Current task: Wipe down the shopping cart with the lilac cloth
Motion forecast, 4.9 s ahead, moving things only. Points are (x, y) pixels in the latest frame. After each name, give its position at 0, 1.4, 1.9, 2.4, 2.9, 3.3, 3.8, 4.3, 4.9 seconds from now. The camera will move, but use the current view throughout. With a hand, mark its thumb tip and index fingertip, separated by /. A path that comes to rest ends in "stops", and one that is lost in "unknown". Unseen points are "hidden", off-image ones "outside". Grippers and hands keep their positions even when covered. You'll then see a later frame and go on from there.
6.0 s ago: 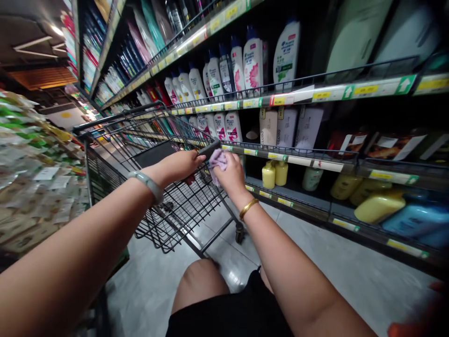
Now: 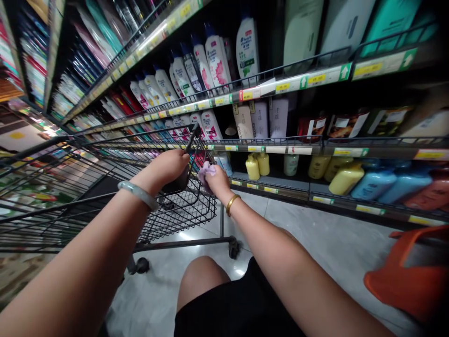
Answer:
black wire shopping cart: (105, 192) (117, 186) (108, 194) (111, 199) (110, 204) (111, 208) (101, 212) (104, 212) (106, 210)
lilac cloth: (206, 173) (199, 168) (203, 170) (211, 170) (218, 169) (222, 174) (223, 171) (219, 166) (219, 160)
left hand: (189, 156)/(185, 162) (184, 158)/(179, 169) (187, 157)/(180, 172) (200, 150)/(192, 170) (206, 162)/(191, 173) (206, 161)/(192, 171) (207, 155)/(194, 167) (207, 153)/(195, 164) (208, 151)/(196, 161)
right hand: (204, 172)/(206, 170) (203, 171)/(195, 162) (205, 169)/(201, 162) unknown

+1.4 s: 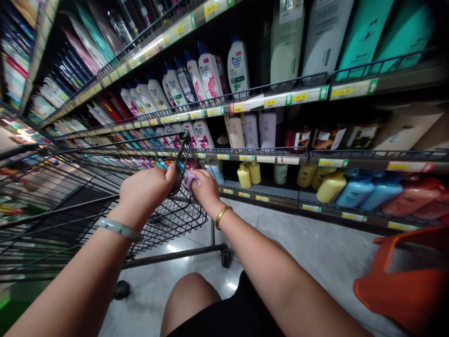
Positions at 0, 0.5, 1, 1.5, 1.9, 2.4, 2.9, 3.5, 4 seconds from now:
black wire shopping cart: (98, 201) (88, 210) (90, 216) (88, 222) (89, 227) (77, 232) (80, 231) (84, 228) (90, 224)
lilac cloth: (190, 179) (195, 181) (202, 180) (209, 180) (214, 184) (214, 182) (211, 177) (211, 172) (216, 189)
left hand: (175, 170)/(169, 181) (178, 169)/(170, 184) (191, 162)/(183, 181) (197, 174)/(181, 186) (196, 173)/(182, 183) (198, 167)/(184, 179) (198, 165)/(186, 175) (199, 163)/(187, 173) (200, 159)/(188, 170)

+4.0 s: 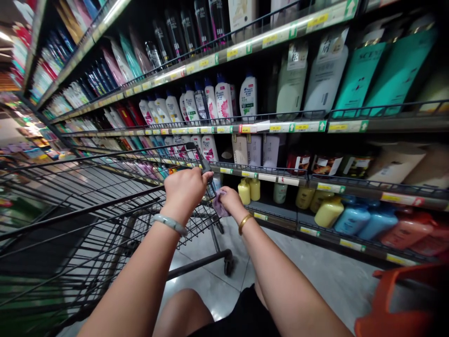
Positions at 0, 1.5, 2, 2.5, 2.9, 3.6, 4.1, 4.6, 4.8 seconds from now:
black wire shopping cart: (105, 223) (100, 220) (111, 209) (107, 215) (106, 216) (108, 213) (104, 212) (101, 214) (99, 217)
lilac cloth: (220, 201) (214, 191) (213, 175) (201, 169) (201, 172) (180, 191) (204, 185) (202, 188) (205, 185)
left hand: (211, 172)/(198, 180) (175, 177)/(166, 191) (170, 179)/(168, 189) (168, 182)/(170, 186) (168, 181)/(172, 181) (160, 180)/(164, 179) (136, 185)/(142, 180) (139, 184)/(145, 185) (145, 183)/(151, 183)
right hand: (220, 194)/(216, 195) (216, 186)/(213, 179) (218, 175)/(215, 166) (201, 180)/(194, 172) (199, 183)/(192, 176) (189, 198)/(180, 193) (204, 191)/(198, 184) (206, 190)/(201, 184) (209, 187)/(205, 180)

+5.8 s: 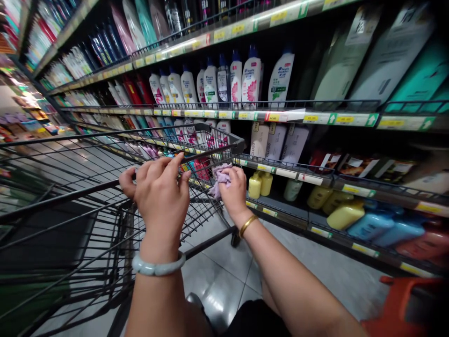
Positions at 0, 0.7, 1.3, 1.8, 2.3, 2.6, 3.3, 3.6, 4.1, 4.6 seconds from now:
black wire shopping cart: (121, 198) (129, 198) (123, 201) (121, 202) (120, 203) (119, 202) (110, 201) (108, 195) (108, 198) (114, 197)
lilac cloth: (220, 178) (198, 186) (206, 180) (204, 185) (208, 184) (199, 175) (199, 188) (204, 176) (206, 191) (206, 198)
left hand: (187, 171)/(185, 155) (188, 171)/(185, 154) (190, 173)/(185, 154) (190, 173)/(186, 154) (189, 173)/(186, 154) (187, 171)/(183, 156) (184, 171)/(182, 158) (188, 177)/(190, 171) (188, 182)/(188, 175) (192, 187)/(194, 183)
right hand: (220, 184)/(215, 177) (200, 194)/(192, 187) (207, 189)/(201, 180) (206, 192)/(199, 184) (211, 191)/(207, 177) (204, 188)/(197, 175) (200, 201)/(192, 193) (206, 188)/(201, 180) (208, 198)/(203, 190) (212, 195)/(207, 188)

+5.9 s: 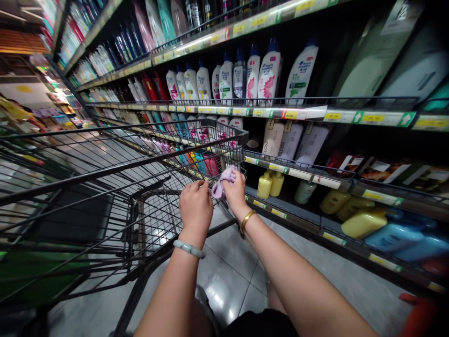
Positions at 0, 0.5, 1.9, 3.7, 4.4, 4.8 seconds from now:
black wire shopping cart: (132, 187) (130, 190) (117, 193) hidden (89, 189) (96, 188)
lilac cloth: (224, 182) (210, 176) (192, 205) (165, 211) (165, 195) (175, 194)
left hand: (206, 190)/(208, 181) (202, 191)/(205, 184) (169, 193)/(170, 191) unknown
right hand: (225, 183)/(228, 174) (211, 189)/(211, 180) (193, 204)/(191, 197) (165, 212)/(164, 205) (162, 204)/(161, 195) (174, 201)/(173, 192)

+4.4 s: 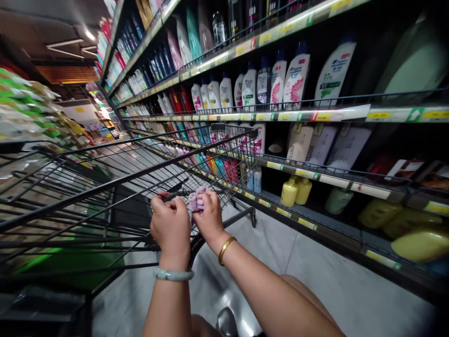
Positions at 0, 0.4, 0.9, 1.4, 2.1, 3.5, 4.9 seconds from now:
black wire shopping cart: (140, 192) (145, 191) (136, 194) (125, 197) (119, 205) (131, 205) (158, 194)
lilac cloth: (197, 199) (206, 198) (206, 201) (190, 202) (188, 219) (205, 210) (218, 220)
left hand: (177, 199)/(166, 195) (186, 197)/(177, 191) (162, 202)/(164, 210) (156, 221)/(149, 221) (98, 250)/(86, 262) (127, 266)/(153, 257) (187, 230)/(201, 225)
right hand: (195, 208)/(194, 199) (205, 205)/(204, 196) (205, 205)/(205, 196) (190, 212)/(188, 203) (188, 222)/(185, 215) (205, 214)/(205, 203) (214, 214)/(215, 208)

